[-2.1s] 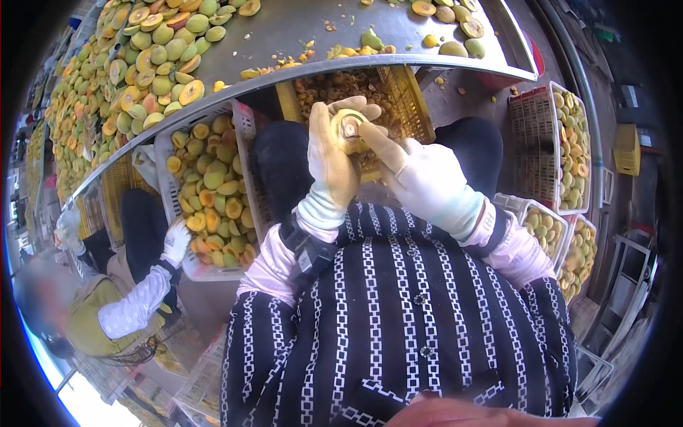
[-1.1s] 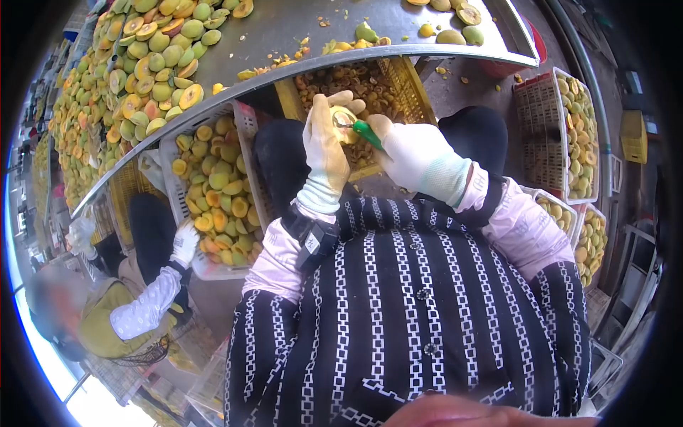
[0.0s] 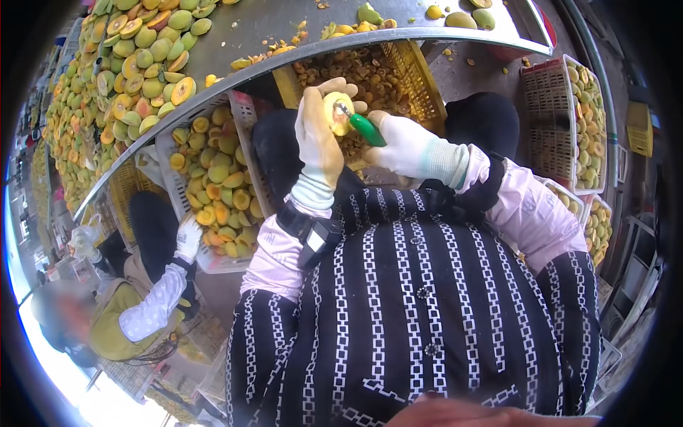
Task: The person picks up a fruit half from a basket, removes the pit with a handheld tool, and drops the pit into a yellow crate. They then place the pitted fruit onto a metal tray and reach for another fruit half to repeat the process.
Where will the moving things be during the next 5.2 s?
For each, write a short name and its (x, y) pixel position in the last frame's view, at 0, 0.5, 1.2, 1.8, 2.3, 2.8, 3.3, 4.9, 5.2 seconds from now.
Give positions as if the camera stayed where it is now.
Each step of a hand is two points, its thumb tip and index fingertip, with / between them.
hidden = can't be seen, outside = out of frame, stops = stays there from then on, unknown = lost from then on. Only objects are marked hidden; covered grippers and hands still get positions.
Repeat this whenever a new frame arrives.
green-handled pitting tool: (364, 127) (363, 131) (366, 131) (375, 127) (415, 87) (395, 93) (425, 94) hidden hidden
yellow-green fruit half: (338, 112) (343, 111) (345, 110) (348, 103) (354, 103) (372, 107) hidden hidden hidden
left hand: (306, 90)/(341, 87) (316, 88)/(345, 88) (312, 85)/(348, 83) (320, 81)/(351, 82) (336, 84)/(360, 80) (350, 97)/(365, 77) (224, 193)/(218, 185) (251, 235)/(255, 228) (252, 235)/(255, 228)
right hand: (370, 153)/(364, 125) (371, 164)/(362, 141) (365, 160)/(374, 166) (374, 152)/(376, 153) (406, 100)/(418, 90) (385, 114)/(387, 105) (417, 112)/(414, 92) (331, 24)/(309, 11) (344, 1)/outside

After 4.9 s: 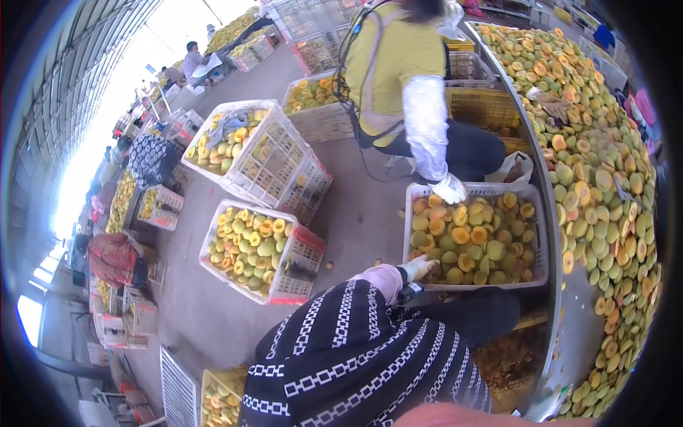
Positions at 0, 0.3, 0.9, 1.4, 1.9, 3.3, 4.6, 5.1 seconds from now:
left hand: (437, 263)/(437, 262) (436, 263)/(437, 263) (436, 262)/(436, 264) (421, 253)/(423, 263) (390, 258)/(396, 267) (383, 270)/(381, 274) (477, 251)/(479, 262) (468, 272)/(475, 239)
right hand: (552, 397)/(564, 385) (559, 388)/(565, 383) (558, 390)/(559, 386) (565, 388)/(565, 384) (560, 395)/(567, 391) (558, 384)/(559, 384) (553, 393)/(558, 396) (552, 393)/(556, 397)

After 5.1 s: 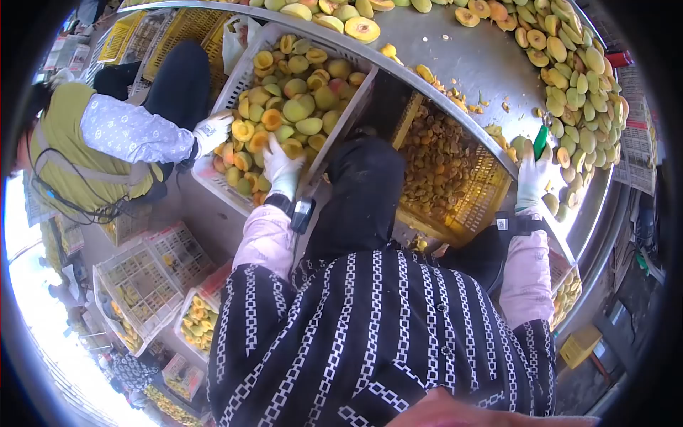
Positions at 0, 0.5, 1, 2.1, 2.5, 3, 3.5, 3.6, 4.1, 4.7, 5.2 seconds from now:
green-handled pitting tool: (540, 140) (539, 143) (538, 143) (538, 143) (538, 142) (536, 140) (539, 140) (541, 142) (544, 144) (566, 181) (552, 264)
left hand: (304, 155)/(272, 130) (326, 104)/(294, 75) (300, 63)/(287, 54) (299, 59)/(295, 54) (317, 133)/(309, 114) (339, 90)/(319, 63) (290, 140)/(274, 124) (272, 121)/(249, 107) (284, 129)/(278, 115) (275, 175)/(270, 162) (542, 172)/(536, 151)
right hand: (527, 142)/(536, 139) (526, 144)/(534, 143) (526, 143)/(535, 144) (524, 143)/(534, 145) (521, 145)/(530, 143) (523, 139)/(530, 141) (521, 145)/(537, 144) (525, 146)/(541, 144) (528, 147)/(541, 148) (553, 190)/(556, 179) (560, 263)/(555, 249)

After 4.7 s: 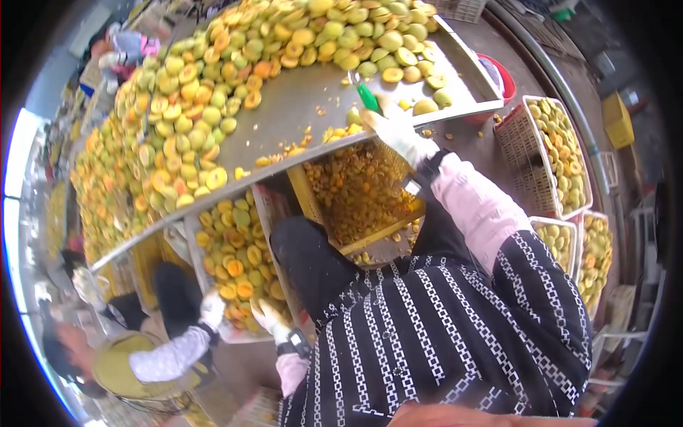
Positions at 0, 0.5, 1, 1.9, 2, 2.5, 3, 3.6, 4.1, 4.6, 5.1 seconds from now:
green-handled pitting tool: (367, 97) (467, 133) (481, 128) (460, 141) (447, 141) (376, 187) (370, 191) (379, 201) (368, 209) (361, 193) (372, 188)
orange-fleshed fruit half: (393, 75) (393, 75) (385, 78) (352, 117) (337, 138) (310, 181) (331, 186) (341, 192) (337, 191) (334, 180) (338, 175)
left hand: (263, 299)/(256, 295) (329, 128)/(323, 121) (398, 69)/(381, 64) (344, 99)/(362, 90) (319, 121)/(348, 108) (276, 168)/(307, 155) (292, 169)/(335, 161) (317, 158)/(355, 172) (320, 156)/(351, 178) (310, 156)/(337, 162) (314, 151)/(347, 158)
right hand: (365, 116)/(366, 105) (468, 124)/(456, 124) (483, 126)/(470, 123) (464, 146)/(454, 133) (452, 148)/(440, 132) (379, 201)/(365, 167) (380, 215)/(350, 183) (390, 227)/(360, 193) (375, 224)/(350, 194) (370, 206)/(353, 187) (385, 202)/(358, 184)

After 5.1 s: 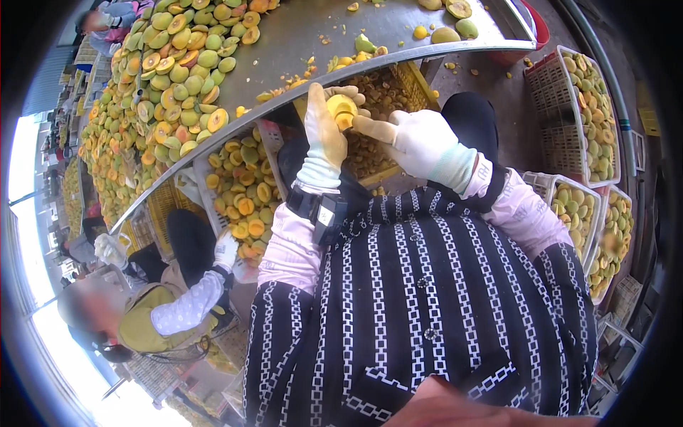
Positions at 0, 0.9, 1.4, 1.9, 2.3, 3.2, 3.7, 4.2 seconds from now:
green-handled pitting tool: (376, 126) (431, 110) (451, 95) (452, 99) (440, 108) (380, 132) (385, 131) (384, 139)
pale yellow fruit half: (459, 9) (459, 9) (459, 9) (445, 12) (320, 42) (340, 121) (346, 125) (357, 134)
left hand: (307, 85)/(348, 90) (248, 115)/(233, 112) (464, 9)/outside (453, 9)/(442, 0) (296, 32)/(322, 19) (292, 109)/(339, 86) (301, 107)/(350, 90) (332, 103)/(369, 116)
right hand: (392, 142)/(358, 121) (435, 123)/(419, 96) (456, 108)/(441, 87) (461, 111)/(445, 94) (442, 119)/(431, 95) (388, 158)/(353, 121) (394, 166)/(359, 120) (401, 165)/(367, 131)

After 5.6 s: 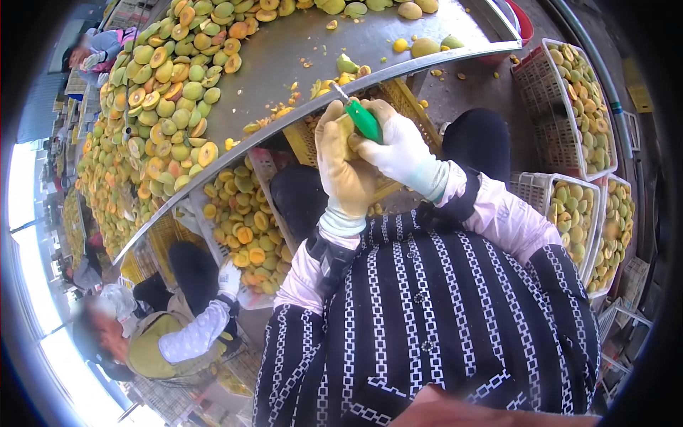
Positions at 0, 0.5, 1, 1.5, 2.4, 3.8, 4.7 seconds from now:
green-handled pitting tool: (363, 120) (388, 129) (374, 139) (358, 150) (350, 147) (351, 173) (356, 190)
pale yellow fruit half: (345, 127) (328, 125) (343, 134) (328, 133) (321, 139) (331, 162) (336, 177)
left hand: (324, 128)/(337, 106) (292, 119)/(312, 93) (305, 125)/(326, 99) (292, 134)/(308, 106) (297, 122)/(312, 110) (312, 132)/(336, 141) (326, 140)/(352, 159)
right hand: (355, 138)/(357, 114) (389, 143)/(389, 113) (390, 154)/(392, 140) (367, 168)/(369, 150) (359, 167)/(354, 141) (356, 192)/(353, 174) (366, 215)/(363, 209)

